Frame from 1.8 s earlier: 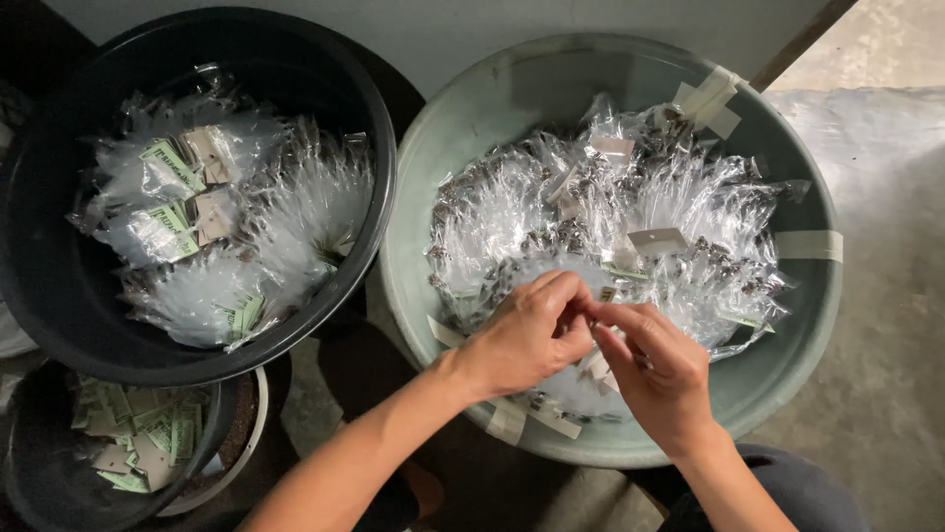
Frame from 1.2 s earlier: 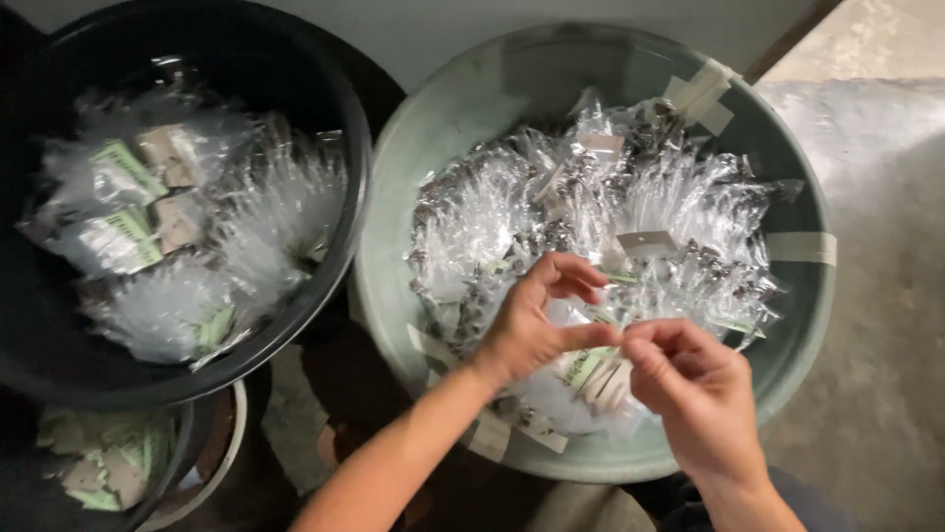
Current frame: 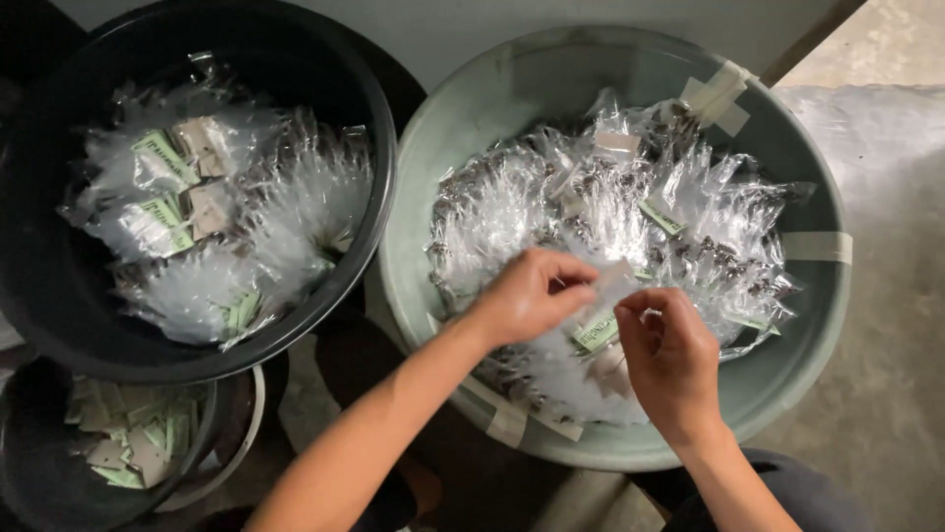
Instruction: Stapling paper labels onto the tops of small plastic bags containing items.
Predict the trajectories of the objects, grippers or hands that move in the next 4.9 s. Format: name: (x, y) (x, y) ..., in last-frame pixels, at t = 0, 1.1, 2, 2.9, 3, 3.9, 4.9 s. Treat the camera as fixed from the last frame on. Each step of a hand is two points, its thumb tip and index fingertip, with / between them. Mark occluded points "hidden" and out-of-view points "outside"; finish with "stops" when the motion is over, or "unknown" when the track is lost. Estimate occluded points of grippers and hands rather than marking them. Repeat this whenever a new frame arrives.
bunch of labelled plastic bags: (569, 362) (558, 371) (543, 340) (551, 348) (553, 349) (550, 362) (549, 360)
small plastic bag with paper label: (608, 281) (585, 312) hidden hidden hidden hidden hidden
left hand: (594, 296)/(603, 281) (565, 298)/(565, 295) (638, 346)/(634, 344) (569, 302)/(584, 292) (568, 304)/(572, 296) (539, 302)/(555, 311) (570, 312)/(560, 287)
right hand: (627, 313)/(629, 317) (597, 326)/(613, 314) (616, 288)/(639, 252) (612, 281)/(595, 274) (607, 285)/(636, 265) (602, 306)/(587, 288) (588, 294)/(584, 292)

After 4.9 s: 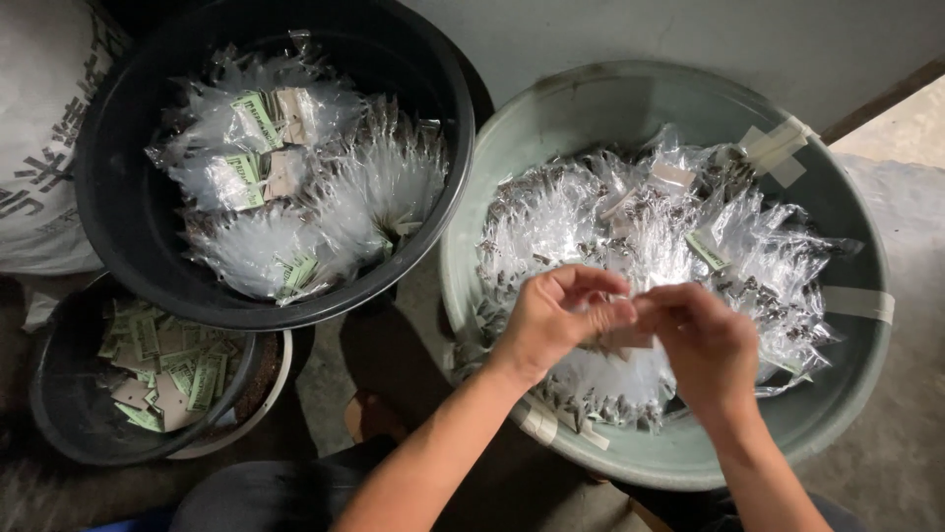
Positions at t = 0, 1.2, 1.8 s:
left hand: (640, 316)/(629, 293) (633, 305)/(637, 301) (644, 334)/(634, 332)

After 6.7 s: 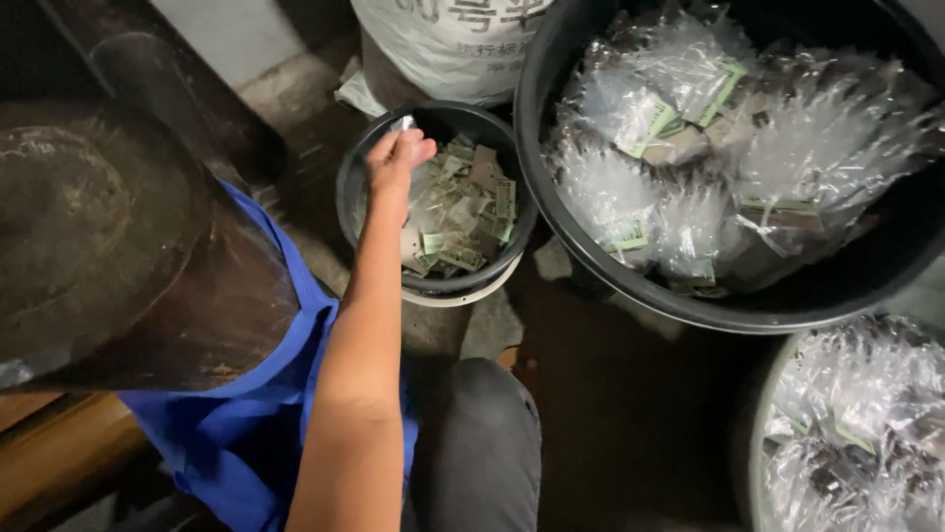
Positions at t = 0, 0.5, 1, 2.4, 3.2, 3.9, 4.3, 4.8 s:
left hand: (408, 129)/(418, 129) (400, 95)/(402, 119) (568, 148)/(583, 105) outside outside outside outside outside

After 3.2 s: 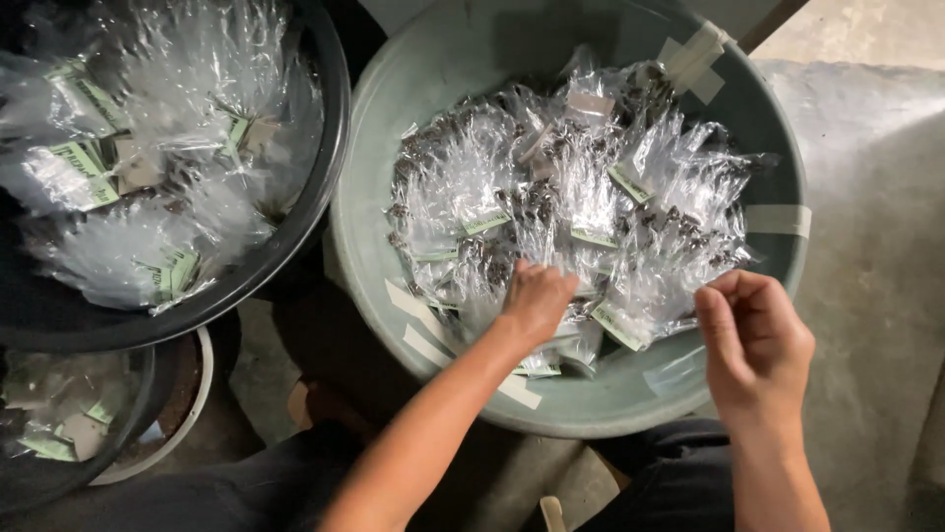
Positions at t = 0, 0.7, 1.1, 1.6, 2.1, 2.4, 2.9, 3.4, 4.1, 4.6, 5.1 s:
second bunch of labelled plastic bags: (638, 307) (580, 326) (584, 332) (589, 326) (639, 328) (645, 318) (654, 302) (600, 294) (594, 321) (592, 333) (592, 334)
left hand: (561, 288)/(555, 309) (549, 323)/(558, 295) (576, 321)/(596, 286) (569, 301)/(574, 295) (616, 304)/(616, 291) (688, 303)/(697, 287) (528, 338)/(542, 336) (550, 260)/(547, 253) (581, 293)/(600, 285) (587, 297)/(602, 274) (585, 291)/(607, 271)
right hand: (705, 292)/(710, 296) (594, 303)/(593, 299) (598, 297)/(596, 298) (600, 294)/(597, 306) (754, 276)/(757, 282) (696, 313)/(698, 294) (793, 294)/(787, 291) (618, 288)/(622, 292) (608, 290)/(609, 289) (619, 279)/(621, 278) (610, 283)/(614, 288)

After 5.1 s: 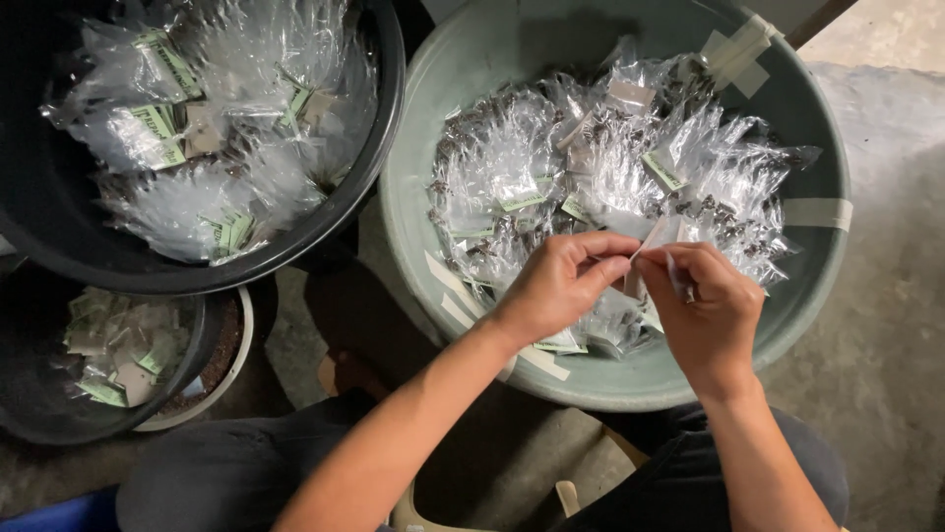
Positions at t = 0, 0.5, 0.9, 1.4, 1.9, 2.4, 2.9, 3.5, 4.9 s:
second bunch of labelled plastic bags: (628, 303) (630, 294) (634, 315) (625, 281) (608, 291) (592, 274) (597, 287) (615, 307) (577, 293)
left hand: (624, 260)/(646, 241) (613, 249)/(607, 257) (671, 265)/(674, 248) (518, 299)/(536, 302) (595, 265)/(598, 254) (575, 257)/(572, 246) (587, 268)/(602, 263) (650, 262)/(658, 243) (571, 281)/(593, 265)
right hand: (648, 255)/(653, 259) (640, 277)/(653, 264) (677, 275)/(675, 261) (721, 249)/(723, 250) (628, 260)/(628, 254) (626, 258)/(627, 257) (608, 263)/(605, 265) (660, 274)/(659, 261) (605, 277)/(594, 279)

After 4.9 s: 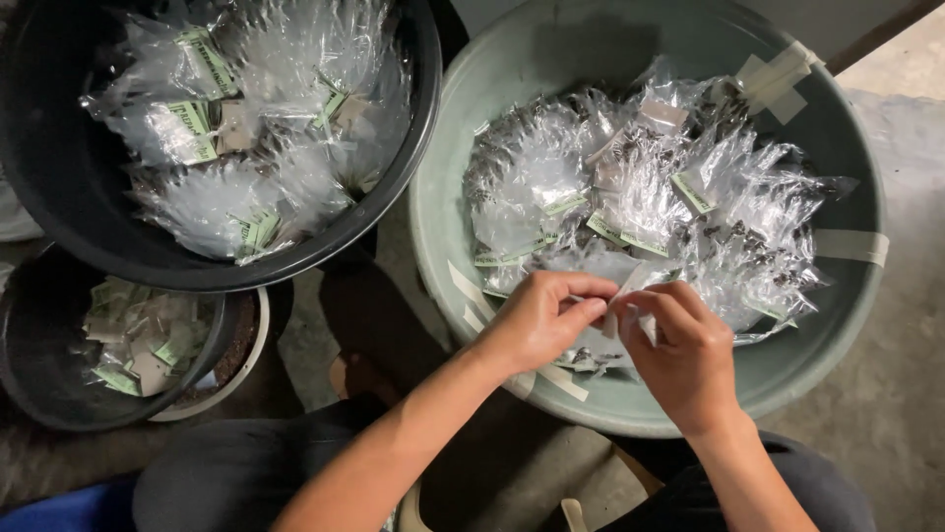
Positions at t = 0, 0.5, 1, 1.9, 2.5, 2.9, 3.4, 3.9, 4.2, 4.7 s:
second bunch of labelled plastic bags: (605, 318) (607, 316) (639, 334) (613, 313) (605, 329) (601, 322) (609, 336) (609, 340) (604, 340) (618, 329)
left hand: (600, 306)/(624, 290) (591, 285)/(591, 285) (613, 307)/(605, 313) (515, 200)/(516, 210) (596, 296)/(616, 282) (559, 247)/(575, 239) (609, 293)/(622, 277) (610, 302)/(620, 293) (606, 279)/(611, 269) (581, 252)/(577, 272)
right hand: (635, 303)/(625, 305) (631, 316)/(634, 297) (723, 320)/(717, 323) (714, 301)/(710, 301) (643, 292)/(649, 287) (649, 286)/(654, 279) (639, 294)/(640, 298) (633, 300)/(631, 289) (637, 304)/(647, 288) (719, 318)/(718, 311)

